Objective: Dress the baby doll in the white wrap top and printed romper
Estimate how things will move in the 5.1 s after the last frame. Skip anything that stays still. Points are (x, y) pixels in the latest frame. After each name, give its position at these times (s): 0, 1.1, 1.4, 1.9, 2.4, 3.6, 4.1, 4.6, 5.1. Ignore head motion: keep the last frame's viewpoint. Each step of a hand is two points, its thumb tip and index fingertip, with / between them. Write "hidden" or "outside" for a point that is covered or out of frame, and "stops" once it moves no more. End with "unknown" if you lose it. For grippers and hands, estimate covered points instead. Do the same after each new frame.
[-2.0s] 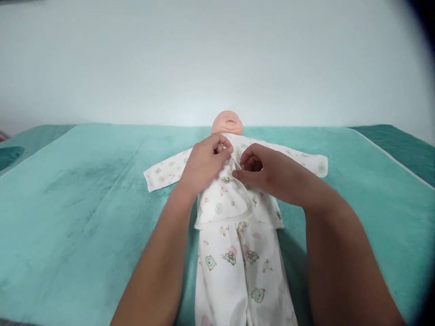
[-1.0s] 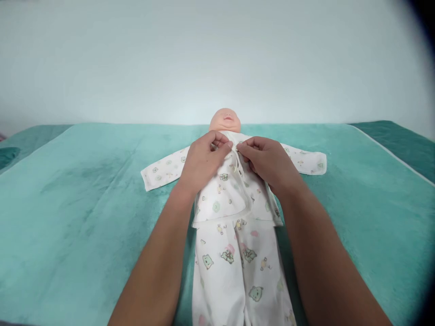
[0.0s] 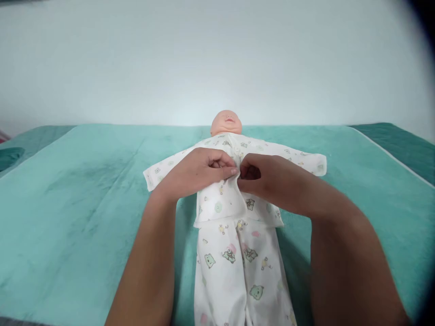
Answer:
white printed button-up baby top: (235, 184) (241, 185) (243, 186) (243, 186) (244, 186) (240, 168) (238, 172) (235, 174) (235, 175)
left hand: (238, 169)/(235, 176) (249, 168)/(241, 172) (248, 168)/(242, 168) (250, 168)/(242, 168) (246, 169)/(241, 167) (242, 187)/(241, 188) (242, 194)/(232, 212) (239, 204)/(233, 215) (232, 216)/(229, 218)
right hand: (242, 183)/(250, 185) (242, 163)/(253, 179) (246, 162)/(253, 179) (242, 180)/(245, 175) (242, 178)/(249, 176) (243, 202)/(259, 204) (251, 200)/(264, 208) (242, 200)/(255, 212) (244, 154)/(242, 154)

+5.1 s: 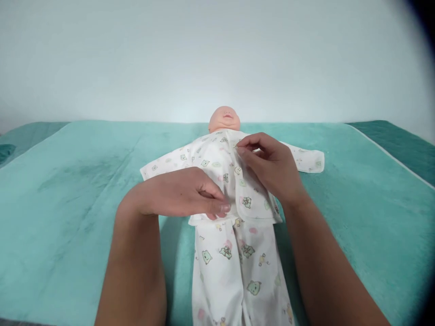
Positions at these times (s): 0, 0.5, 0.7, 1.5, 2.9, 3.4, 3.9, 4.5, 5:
left hand: (230, 213)/(226, 215) (222, 152)/(222, 161) (218, 144)/(223, 146) (233, 162)/(239, 162) (227, 145)/(233, 132) (227, 144)/(231, 132) (180, 175)/(176, 156) (159, 177)/(153, 159) (196, 273)/(201, 245)
right hand: (242, 150)/(240, 150) (242, 151)/(237, 151) (246, 153)/(238, 146) (243, 151)/(235, 141) (231, 146)/(225, 140) (231, 142)/(224, 137) (262, 151)/(258, 142) (303, 174)/(306, 162) (290, 290)/(284, 269)

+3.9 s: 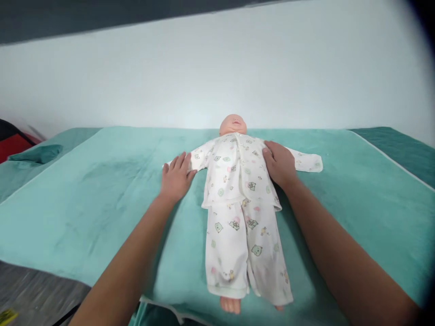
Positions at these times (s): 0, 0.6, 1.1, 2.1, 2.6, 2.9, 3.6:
white printed baby pants: (245, 249) (245, 249) (245, 249) (242, 232) (242, 231) (244, 234) (242, 240)
left hand: (195, 169)/(192, 154) (178, 171)/(173, 156) (210, 238)/(213, 219) (223, 284)/(231, 268) (216, 284)/(228, 270) (215, 288)/(226, 275) (199, 197)/(200, 190)
right hand: (265, 150)/(262, 143) (302, 171)/(306, 161) (285, 257)/(281, 241) (261, 279)/(274, 255) (288, 282)/(278, 262) (288, 286)/(279, 270) (303, 196)/(296, 192)

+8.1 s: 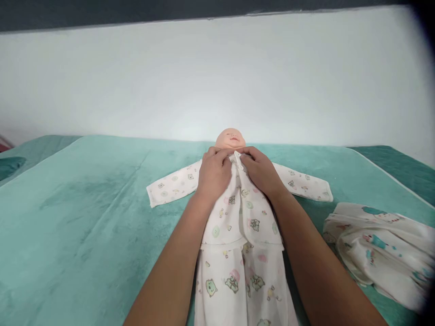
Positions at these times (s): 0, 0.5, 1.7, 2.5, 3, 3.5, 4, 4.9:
white printed button-up baby top: (239, 197) (239, 197) (241, 199) (241, 200) (241, 201) (239, 207) (239, 208) (202, 194)
left hand: (226, 159)/(238, 152) (226, 159)/(239, 152) (233, 167)/(240, 169) (236, 168)/(239, 168) (238, 170)/(242, 169) (242, 191)/(245, 188) (242, 193)/(244, 192) (194, 172)/(184, 173)
right hand: (243, 156)/(236, 154) (243, 154)/(242, 154) (245, 160)/(242, 156) (242, 168)/(241, 166) (246, 163)/(245, 163) (250, 196)/(247, 191) (249, 192)/(247, 192) (292, 194)/(279, 195)

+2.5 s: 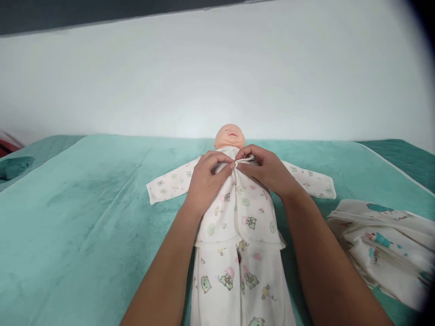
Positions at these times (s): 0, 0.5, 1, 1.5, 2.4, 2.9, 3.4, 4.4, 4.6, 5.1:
white printed button-up baby top: (238, 197) (238, 198) (236, 204) (235, 205) (200, 191) (191, 196) (193, 203) (198, 199) (202, 201) (200, 203)
baby doll: (230, 137) (230, 137) (230, 137) (230, 137) (230, 137) (230, 137) (230, 137) (236, 135) (249, 129) (247, 130)
left hand: (232, 165)/(236, 165) (234, 167)/(238, 166) (238, 188)/(242, 185) (239, 189)/(241, 188) (191, 169)/(181, 170) (169, 179)/(180, 163) (187, 164)/(193, 164) (178, 166)/(185, 165) (176, 169)/(183, 168) (169, 169)/(176, 163)
right hand: (239, 164)/(238, 162) (243, 159)/(242, 160) (246, 193)/(243, 188) (245, 189)/(244, 188) (293, 191)/(279, 192) (254, 157)/(247, 154) (273, 159)/(268, 160) (201, 167)/(205, 166) (210, 159)/(215, 157) (211, 157)/(215, 157)

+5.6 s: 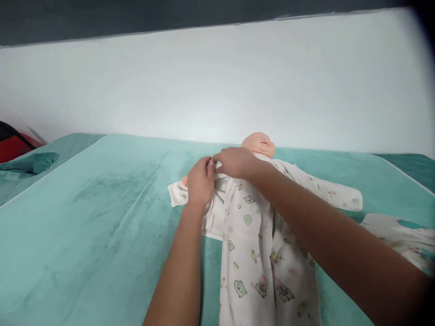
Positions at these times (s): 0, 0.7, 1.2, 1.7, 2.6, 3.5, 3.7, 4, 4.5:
white printed button-up baby top: (216, 208) (315, 228) (314, 222) (307, 215) (316, 215) (352, 222) stops
white printed baby pants: (262, 254) (262, 254) (262, 254) (262, 254) (262, 254) (266, 271) (267, 272) (264, 278) (265, 282)
baby doll: (259, 146) (274, 147) (262, 144) (247, 143) (247, 143) (248, 147) stops
left hand: (210, 162)/(214, 161) (260, 162)/(263, 157) (302, 182)/(298, 171) (284, 181)/(284, 175) (295, 178)/(291, 172) (256, 177)/(253, 178) (251, 177)/(245, 182) (246, 194)/(232, 200) (226, 213)/(226, 211)
right hand: (218, 168)/(217, 166) (304, 176)/(302, 168) (308, 174)/(302, 172) (311, 179)/(302, 178) (347, 189)/(353, 169) (275, 183)/(272, 178) (284, 179)/(287, 194) (285, 202)/(289, 210) (289, 219)/(291, 222)

